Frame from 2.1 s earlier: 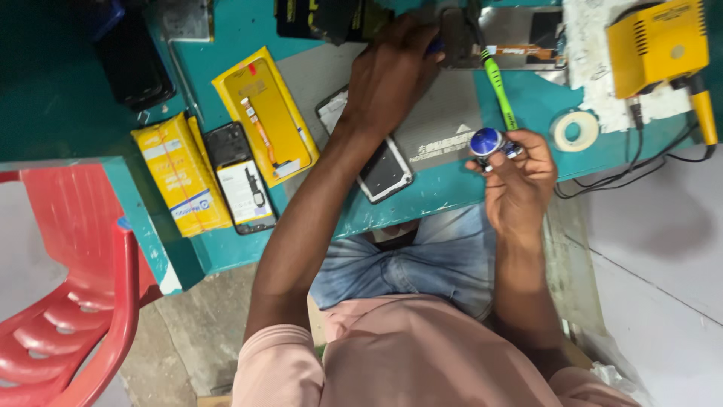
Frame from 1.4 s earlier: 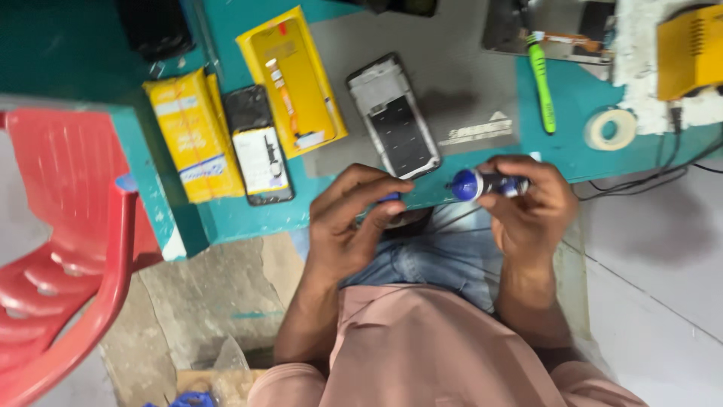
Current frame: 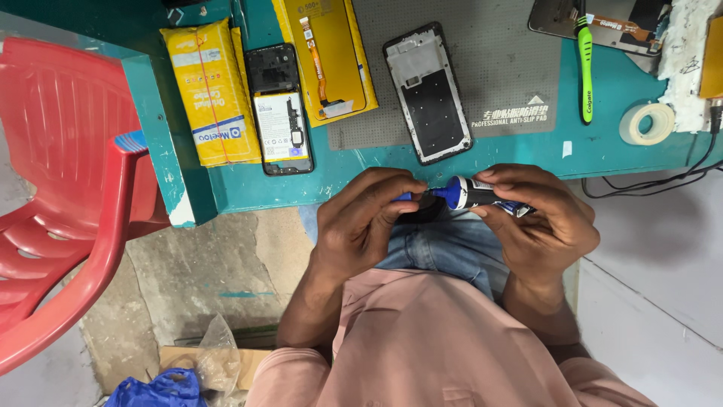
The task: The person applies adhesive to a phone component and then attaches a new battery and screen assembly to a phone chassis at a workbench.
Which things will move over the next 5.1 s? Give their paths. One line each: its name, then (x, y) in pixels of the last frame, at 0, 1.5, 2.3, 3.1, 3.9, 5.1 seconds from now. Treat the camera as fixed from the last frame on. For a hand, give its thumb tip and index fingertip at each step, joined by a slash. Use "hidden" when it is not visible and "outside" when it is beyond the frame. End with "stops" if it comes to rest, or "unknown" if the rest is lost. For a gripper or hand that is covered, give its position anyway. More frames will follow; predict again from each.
glue tube with blue nozzle: (483, 196) (488, 198) (492, 200) (479, 196) (521, 148) (467, 164)
small blue glue cap: (404, 197) (421, 205) (413, 209) (413, 202) (476, 156) (430, 171)
left hand: (414, 202)/(418, 182) (407, 201)/(428, 186) (412, 212)/(422, 192) (408, 209)/(418, 193) (32, 237)/outside (425, 175)/(428, 155)
right hand: (471, 205)/(503, 184) (481, 209)/(507, 191) (484, 207)/(505, 180) (473, 208)/(496, 186) (514, 160)/(524, 129) (458, 178)/(468, 151)

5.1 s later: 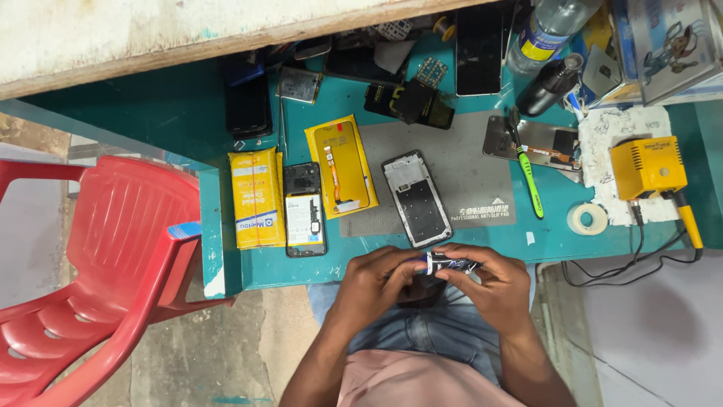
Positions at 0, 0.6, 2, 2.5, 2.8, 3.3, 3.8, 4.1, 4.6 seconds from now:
glue tube with blue nozzle: (450, 263) (450, 263) (473, 223) (569, 135) (560, 136) stops
small blue glue cap: (420, 265) (417, 264) (437, 217) (511, 155) (566, 107) stops
replacement screen with yellow backing: (341, 166) (341, 166) (341, 166) (341, 166) (341, 166) (341, 166) (339, 150) stops
left hand: (418, 271)/(420, 256) (408, 276)/(417, 256) (402, 253)/(400, 225) (388, 253)/(389, 239) (372, 247)/(371, 232) (326, 227)/(321, 208) (314, 215)/(313, 197) (325, 159)/(323, 135) (328, 149)/(328, 132)
right hand: (444, 276)/(451, 254) (446, 274)/(450, 253) (469, 238)/(472, 212) (552, 140)/(582, 130) (563, 160)/(604, 143) (347, 191)/(369, 143) (337, 178)/(368, 125) (340, 186)/(361, 127) (343, 178)/(363, 124)

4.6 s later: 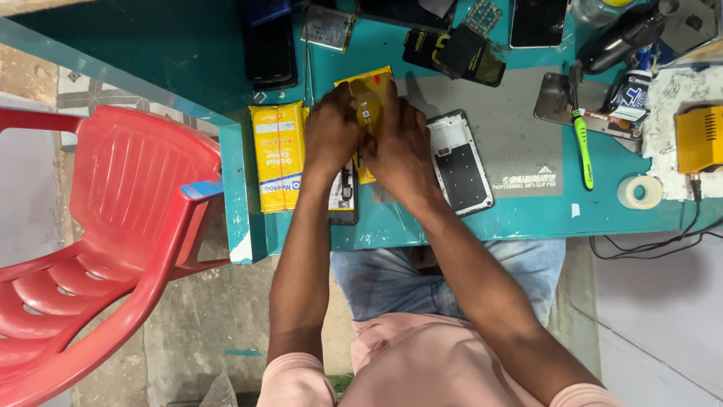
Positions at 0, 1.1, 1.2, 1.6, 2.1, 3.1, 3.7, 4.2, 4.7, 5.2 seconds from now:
black and silver phone chassis: (460, 163) (460, 163) (460, 163) (460, 163) (464, 183) (471, 176) (443, 190) (449, 193) (451, 200) (441, 200)
replacement screen with yellow backing: (369, 113) (369, 127) (371, 132) (421, 151) (645, 206) (685, 265) (583, 177) (549, 165) (546, 164) (539, 157)
left hand: (350, 107)/(351, 87) (374, 94)/(357, 92) (378, 90)/(362, 76) (441, 118)/(396, 66) (444, 169)/(484, 131) (438, 199)/(478, 157) (471, 197)/(429, 168) (446, 186)/(432, 177) (407, 193)/(432, 178) (402, 199)/(427, 184)
right hand: (368, 141)/(396, 78) (382, 150)/(403, 90) (383, 151)/(405, 92) (425, 187)/(415, 126) (614, 275)/(581, 182) (653, 325)/(635, 234) (590, 232)/(540, 167) (562, 215)/(519, 152) (564, 211)/(532, 146) (560, 208)/(520, 140)

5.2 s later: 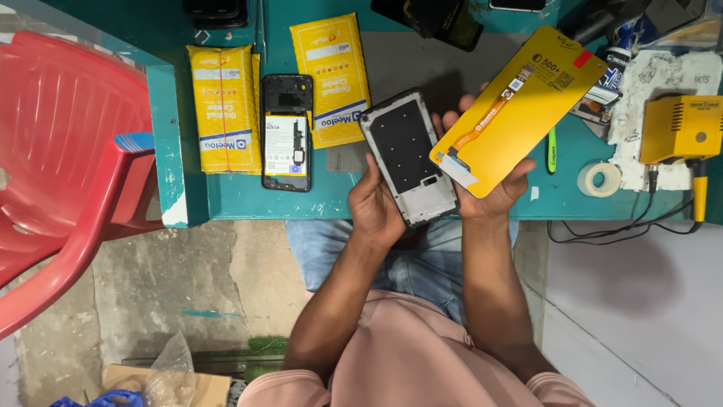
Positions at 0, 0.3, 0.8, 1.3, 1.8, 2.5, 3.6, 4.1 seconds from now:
black and silver phone chassis: (409, 158) (387, 156) (363, 145) (358, 148) (359, 148) (365, 148) (358, 142) (344, 126)
replacement screen with yellow backing: (517, 112) (553, 108) (479, 156) (461, 176) (454, 176) (443, 171) (394, 155) (377, 115)
left hand: (367, 156)/(395, 140) (342, 155)/(385, 119) (318, 151)/(359, 109) (330, 170)/(354, 113) (333, 175)/(356, 119) (340, 175)/(362, 123) (357, 179)/(368, 132) (322, 123)/(371, 102)
right hand: (534, 170)/(498, 92) (569, 169)/(529, 92) (452, 229)/(471, 157) (444, 243)/(472, 160) (441, 242)/(466, 161) (432, 237)/(459, 156) (398, 225)/(413, 141) (378, 180)/(390, 93)

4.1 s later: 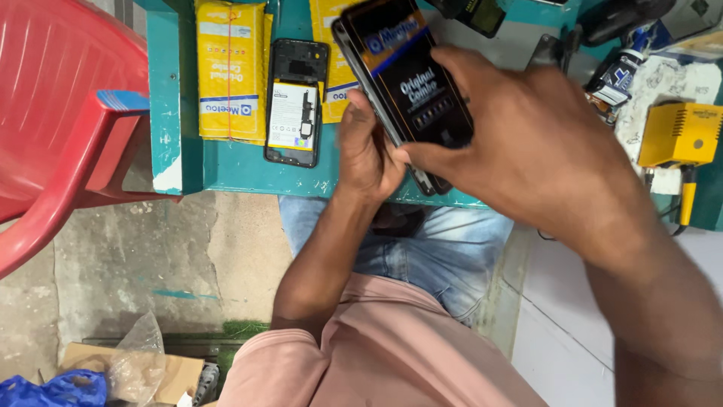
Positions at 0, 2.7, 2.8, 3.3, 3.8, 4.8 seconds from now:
black and silver phone chassis: (374, 96) (345, 56) (336, 48) (383, 43) (413, 64) (446, 73)
replacement screen with yellow backing: (412, 85) (357, 43) (353, 42) (389, 40) (416, 61) (450, 68)
left hand: (349, 92)/(399, 76) (302, 30)/(358, 23) (299, 30)/(351, 20) (290, 27)/(345, 21) (309, 44)/(420, 38) (328, 32)/(443, 20)

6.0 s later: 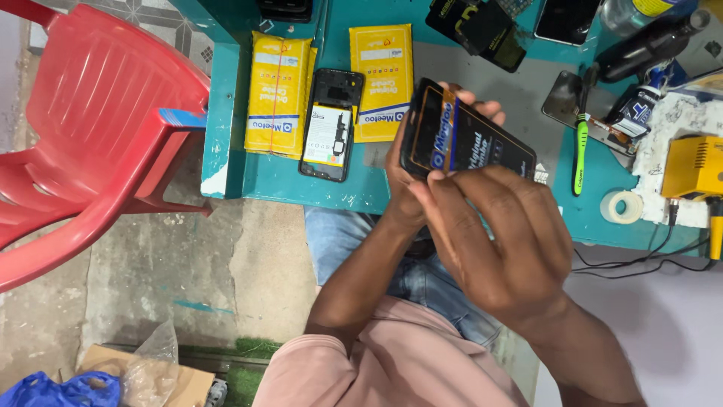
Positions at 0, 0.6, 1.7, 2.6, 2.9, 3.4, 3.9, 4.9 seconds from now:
black and silver phone chassis: (465, 145) (440, 213) (366, 262) (384, 245) (387, 242) (347, 257) (336, 262) (421, 188)
replacement screen with yellow backing: (472, 145) (441, 215) (367, 264) (385, 246) (388, 243) (347, 258) (337, 263) (421, 187)
flat yellow Meetoo packet: (382, 83) (382, 83) (377, 82) (451, 127) (457, 117) stops
left hand: (423, 144)/(447, 100) (396, 228)/(458, 158) (329, 277)/(380, 211) (343, 259)/(392, 196) (346, 254)/(394, 192) (309, 275)/(346, 207) (299, 281)/(333, 211) (388, 200)/(395, 142)
right hand: (421, 180)/(439, 172) (440, 210)/(457, 176) (395, 108)/(415, 77) (476, 129)/(466, 93) (489, 118)/(491, 82) (373, 139)/(371, 118) (314, 139)/(319, 111) (472, 236)/(480, 238)

